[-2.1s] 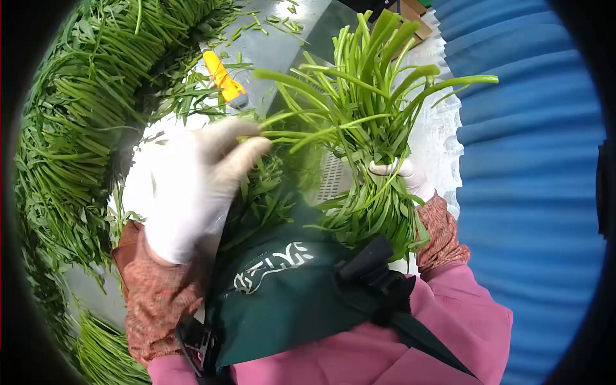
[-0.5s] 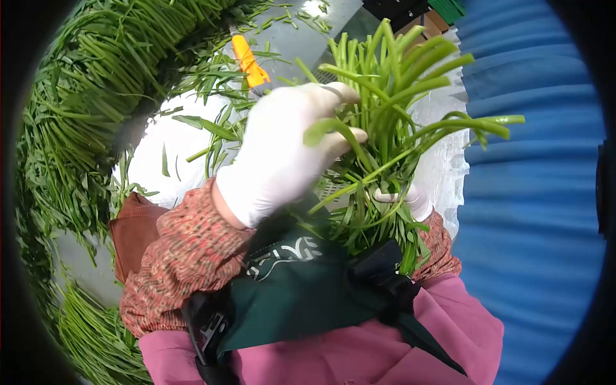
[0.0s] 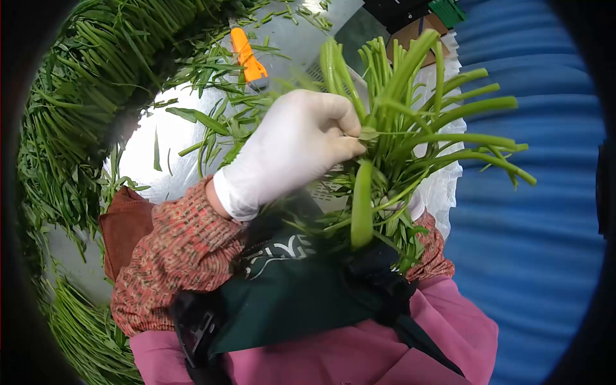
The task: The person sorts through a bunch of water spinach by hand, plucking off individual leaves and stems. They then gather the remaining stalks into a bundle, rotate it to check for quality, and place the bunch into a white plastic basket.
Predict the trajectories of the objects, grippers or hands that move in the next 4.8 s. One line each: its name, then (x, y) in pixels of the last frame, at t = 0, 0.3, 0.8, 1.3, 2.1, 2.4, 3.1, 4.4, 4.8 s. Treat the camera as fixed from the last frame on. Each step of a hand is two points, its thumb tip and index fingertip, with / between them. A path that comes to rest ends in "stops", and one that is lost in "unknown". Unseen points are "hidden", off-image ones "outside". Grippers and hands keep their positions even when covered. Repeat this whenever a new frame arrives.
bunch of water spinach: (393, 159) (390, 158) (381, 165) (388, 166) (380, 170) hidden hidden hidden hidden
left hand: (358, 149)/(350, 146) (354, 132)/(343, 127) (261, 19)/(270, 43) (339, 155)/(325, 122) (331, 129)/(331, 148) (249, 17)/(283, 27) (273, 52)/(278, 80) (298, 103)/(294, 115) (311, 128)/(301, 139)
right hand: (372, 208)/(354, 171) (372, 213)/(355, 170) (369, 212)/(359, 166) (382, 217)/(355, 164) (382, 219)/(355, 177) unknown

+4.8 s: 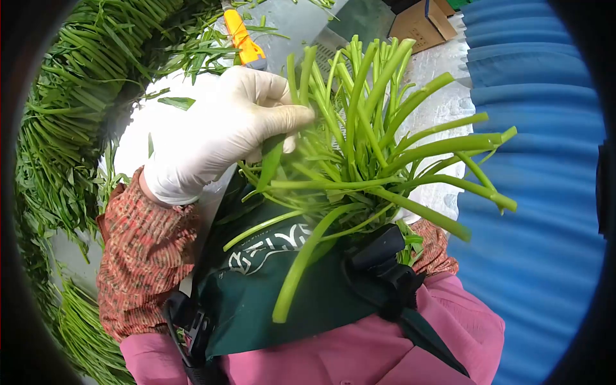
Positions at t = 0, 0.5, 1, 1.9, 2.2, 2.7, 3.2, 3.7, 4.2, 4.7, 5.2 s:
bunch of water spinach: hidden hidden hidden (374, 158) (388, 153) (389, 153) (378, 155) (370, 155) (362, 158) (357, 153) (362, 152)
left hand: (311, 114)/(301, 125) (275, 82)/(278, 99) (317, 142)/(310, 148) (228, 64)/(223, 72) (230, 101)/(219, 113) (356, 145)/(357, 123) (257, 35)/(284, 51) (327, 119)/(327, 130) (324, 135)/(326, 126) (260, 59)/(267, 62) (292, 124)/(290, 125)

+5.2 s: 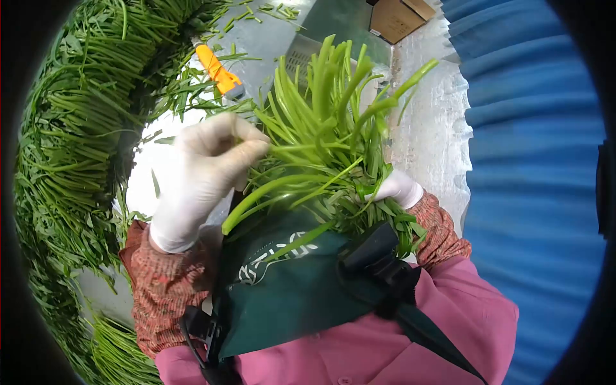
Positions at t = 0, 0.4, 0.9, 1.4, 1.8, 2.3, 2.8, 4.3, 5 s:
bunch of water spinach: (345, 154) (372, 110) (388, 84) (366, 84) (381, 73) (391, 81) (373, 94) (183, 89) (187, 91)
left hand: (261, 147)/(260, 148) (222, 126)/(221, 133) (318, 170)/(313, 146) (296, 160)/(299, 171) (248, 162)/(241, 150) (119, 44)/(140, 23) unknown
right hand: (358, 199)/(331, 162) (380, 145)/(371, 109) (392, 115)/(396, 78) (381, 121)/(390, 73) (412, 97)/(423, 58) (432, 75)/(424, 45) (412, 57)/(381, 41) (267, 74)/(262, 30) (281, 138)/(279, 116)

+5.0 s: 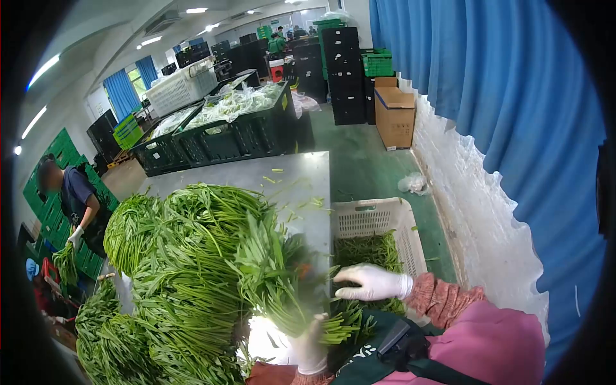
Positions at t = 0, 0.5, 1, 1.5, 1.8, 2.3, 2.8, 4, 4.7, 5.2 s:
bunch of water spinach: (279, 284) (292, 294) (308, 311) (310, 314) (310, 317) (308, 319) (257, 324) (283, 330) (290, 331) (292, 331)
left hand: (315, 322)/(305, 313) (324, 337)/(313, 319) (302, 339)/(307, 326) (309, 344)/(311, 330) (341, 343)/(333, 331) (330, 342)/(330, 336) (291, 330)/(287, 320) (316, 338)/(306, 326) (316, 347)/(310, 333) (314, 348)/(308, 333)
right hand: (338, 296)/(336, 282) (317, 327)/(315, 319) (335, 320)/(322, 318) (340, 314)/(325, 313) (326, 337)/(317, 330) (334, 333)/(328, 334) (351, 259)/(344, 259) (314, 318)/(314, 314) (315, 327)/(315, 331) (330, 311)/(323, 301)

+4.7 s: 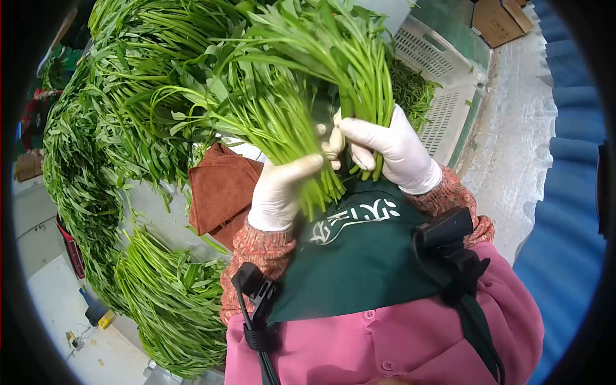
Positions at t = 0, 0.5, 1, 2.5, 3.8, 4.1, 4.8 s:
bunch of water spinach: (289, 111) (292, 111) (307, 97) (265, 113) (266, 96) (271, 85) (297, 111)
left hand: (317, 158)/(316, 129) (313, 159)/(314, 128) (322, 155)/(314, 120) (310, 156)/(309, 136) (326, 154)/(316, 123) (320, 146)/(306, 112) (334, 158)/(326, 130)
right hand: (342, 121)/(334, 128) (378, 109)/(369, 88) (330, 141)/(310, 108) (387, 72)/(380, 68) (318, 125)/(307, 109) (314, 136)/(319, 116) (443, 72)/(428, 67)

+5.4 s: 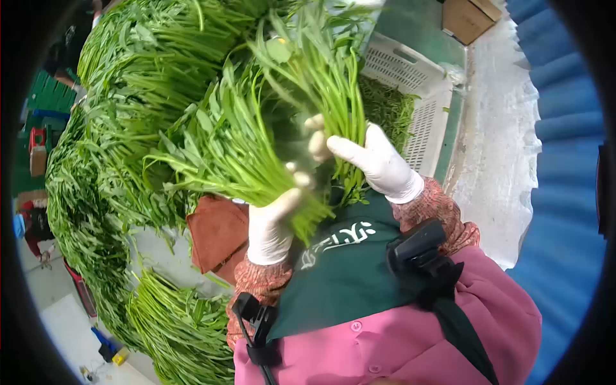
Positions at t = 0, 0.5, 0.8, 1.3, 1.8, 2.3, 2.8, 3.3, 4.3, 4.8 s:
bunch of water spinach: (260, 154) (268, 153) (254, 165) (259, 150) (255, 157) (253, 152) (251, 136) (259, 148) (255, 154) (258, 160)
left hand: (298, 193)/(289, 164) (296, 188)/(290, 161) (295, 189)/(288, 167) (302, 194)/(292, 165) (301, 189)/(290, 172) (310, 189)/(293, 165) (308, 183)/(293, 162) (290, 187)/(281, 172) (279, 193)/(273, 165) (278, 191)/(274, 168)
right hand: (331, 140)/(312, 126) (308, 163)/(296, 155) (357, 113)/(342, 112) (295, 159)/(290, 153) (324, 115)/(324, 109) (288, 142)/(293, 135) (297, 164)/(301, 148) (377, 113)/(371, 101) (300, 174)/(296, 164) (309, 154)/(309, 152)

